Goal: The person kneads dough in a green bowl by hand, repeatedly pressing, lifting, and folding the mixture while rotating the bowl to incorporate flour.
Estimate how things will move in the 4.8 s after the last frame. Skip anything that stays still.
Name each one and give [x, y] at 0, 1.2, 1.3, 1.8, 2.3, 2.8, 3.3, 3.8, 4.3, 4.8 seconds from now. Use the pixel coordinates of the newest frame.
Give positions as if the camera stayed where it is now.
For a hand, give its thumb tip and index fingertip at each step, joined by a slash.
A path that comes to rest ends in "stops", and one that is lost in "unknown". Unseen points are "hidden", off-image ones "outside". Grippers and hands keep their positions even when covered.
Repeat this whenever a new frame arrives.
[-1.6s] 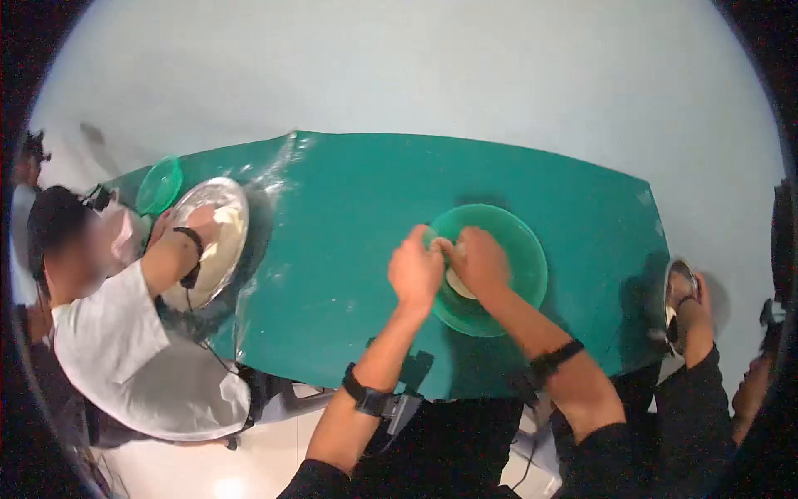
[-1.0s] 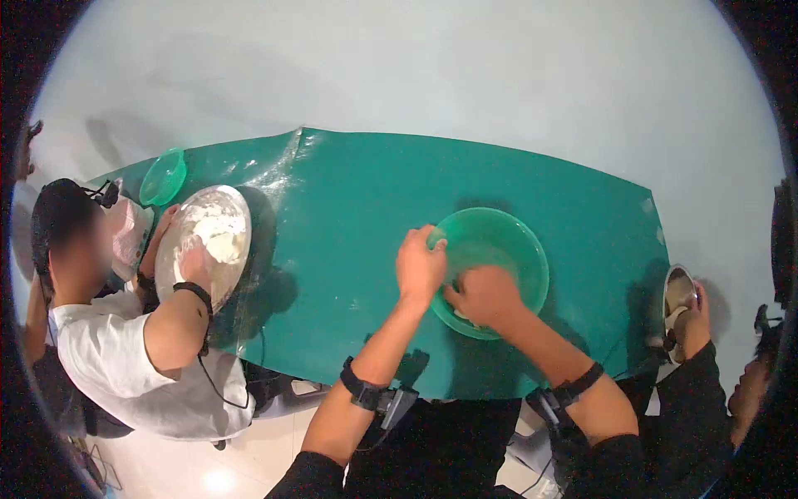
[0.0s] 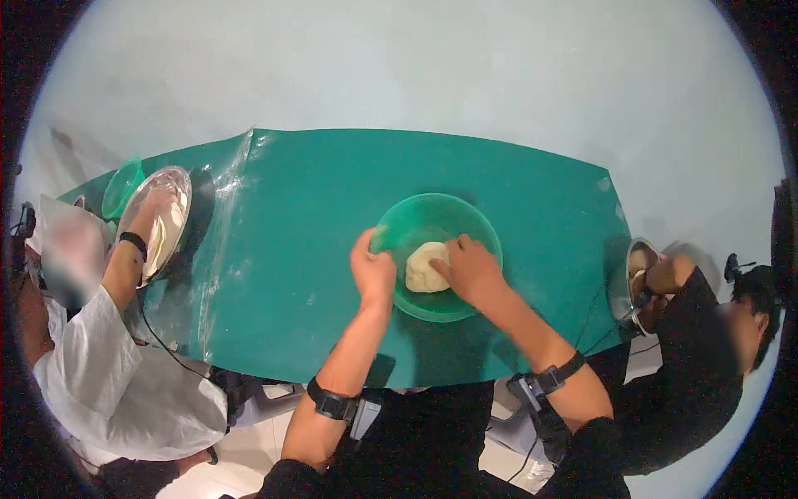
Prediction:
green plastic mixing bowl: [436, 257] [437, 258] [441, 260] [433, 257] [446, 253] [446, 242] [445, 252] [449, 252] stops
lump of white dough: [430, 267] [416, 271] [422, 271] [418, 256] [418, 256] [422, 258] [426, 259] [431, 260] [444, 243] [440, 241]
left hand: [383, 252]/[385, 229] [376, 243]/[374, 220] [410, 203]/[403, 191] [451, 247]/[460, 231] [502, 233]/[496, 228] [505, 217]/[488, 224] [387, 248]/[387, 230] [390, 250]/[389, 226] [393, 251]/[389, 228] [393, 252]/[394, 230]
right hand: [437, 257]/[454, 251] [404, 221]/[409, 228] [420, 225]/[419, 234] [498, 229]/[496, 225] [497, 232]/[498, 223] [494, 227]/[497, 217] [424, 260]/[435, 232] [437, 260]/[436, 236] [456, 256]/[452, 224] [446, 258]/[440, 222]

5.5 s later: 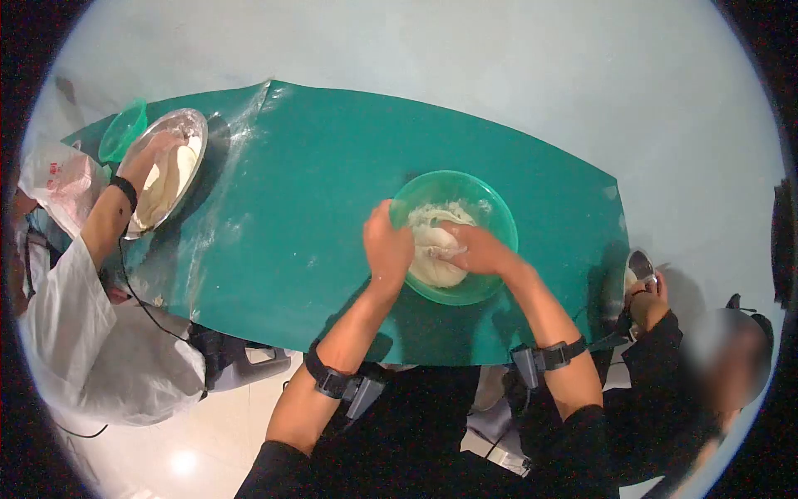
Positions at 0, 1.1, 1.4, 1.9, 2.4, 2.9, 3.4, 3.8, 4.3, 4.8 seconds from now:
lump of white dough: [438, 256] [439, 257] [447, 257] [453, 234] [434, 262] [462, 268] [436, 246] [432, 255] [445, 248] [447, 247]
left hand: [398, 226]/[401, 208] [402, 224]/[403, 203] [403, 224]/[403, 203] [401, 222]/[409, 207] [411, 206]/[410, 198] [406, 213]/[403, 202] stops
right hand: [435, 259]/[431, 227] [439, 273]/[445, 241] [453, 232]/[462, 226] [449, 232]/[461, 210] [439, 265]/[420, 249] [460, 262]/[464, 230] [450, 250]/[441, 216] [430, 282]/[410, 268] [462, 247]/[442, 225] [443, 258]/[430, 231]

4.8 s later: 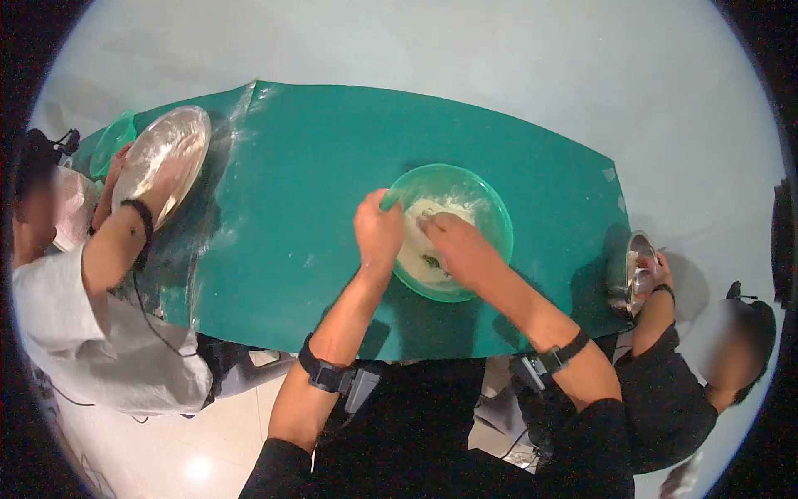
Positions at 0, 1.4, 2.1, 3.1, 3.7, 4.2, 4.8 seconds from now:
lump of white dough: [440, 237] [431, 225] [427, 246] [442, 241] [434, 254] [430, 225] [460, 272]
right hand: [438, 249]/[423, 222] [414, 202]/[424, 200] [415, 242]/[420, 227] [432, 201]/[439, 209] [424, 252]/[426, 239] [419, 205]/[427, 196] [447, 257]/[453, 245]

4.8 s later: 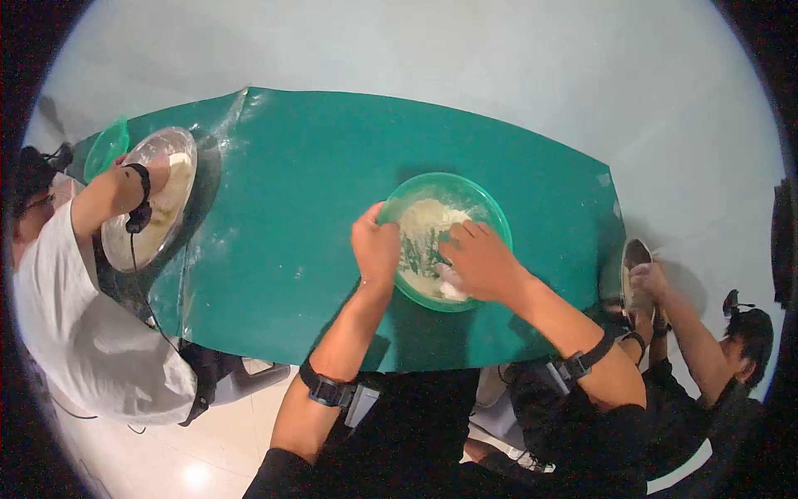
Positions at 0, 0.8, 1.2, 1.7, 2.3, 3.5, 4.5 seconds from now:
green plastic mixing bowl: [446, 242] [444, 237] [442, 239] [445, 234] [444, 236] [444, 236] [441, 260]
lump of white dough: [454, 282] [425, 235] [428, 238] [415, 250] [416, 235] [419, 238] [414, 267]
left hand: [392, 226]/[395, 205] [391, 229]/[397, 206] [384, 231]/[388, 208] [384, 208]/[390, 197] [391, 207]/[386, 201] [392, 213]/[392, 202] [391, 233]/[390, 206]
right hand: [440, 267]/[447, 254] [410, 208]/[422, 204] [430, 222]/[445, 230] [402, 224]/[407, 218] [409, 208]/[417, 209] [416, 193]/[418, 209] [394, 255]/[405, 251]

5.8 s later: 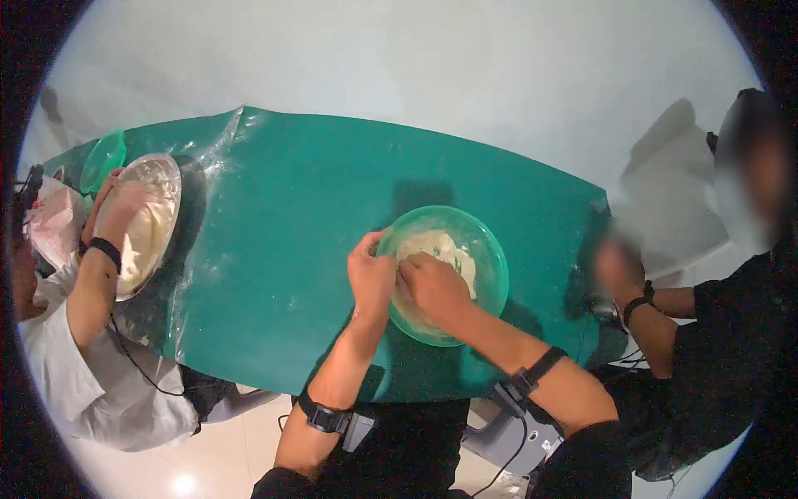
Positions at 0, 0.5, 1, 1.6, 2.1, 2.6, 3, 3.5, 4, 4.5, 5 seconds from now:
lump of white dough: [418, 293] [424, 268] [453, 304] [424, 294] [424, 278] [428, 282] [424, 304] [436, 302] [450, 296] [429, 280] [418, 269]
right hand: [403, 283]/[409, 272] [406, 240]/[415, 243] [436, 293]/[452, 290] [413, 279]/[423, 277] [406, 240]/[416, 250] [419, 262]/[416, 247] [413, 303]/[401, 295] [432, 308]/[418, 296] [459, 298]/[453, 269] [434, 282]/[425, 253] [426, 257]/[412, 235]

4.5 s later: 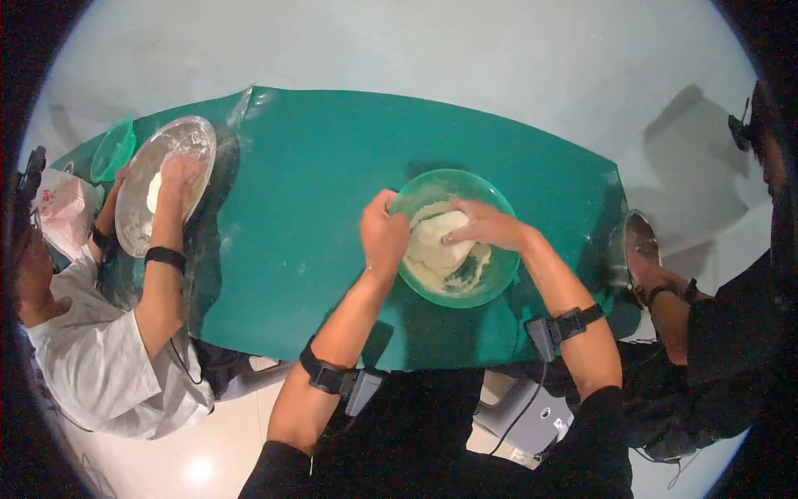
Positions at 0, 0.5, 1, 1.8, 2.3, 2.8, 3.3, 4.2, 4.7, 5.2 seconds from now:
lump of white dough: [440, 241] [429, 232] [441, 247] [428, 232] [454, 266] [435, 261] [439, 231] [446, 268] [439, 230] [469, 264]
right hand: [444, 242]/[436, 215] [436, 219]/[423, 198] [438, 228]/[436, 214] [417, 194]/[423, 200] [442, 222]/[452, 236] [415, 253]/[426, 250] [433, 184]/[438, 195] [435, 255]/[443, 251] [433, 188]/[441, 206] [443, 236]/[460, 236]

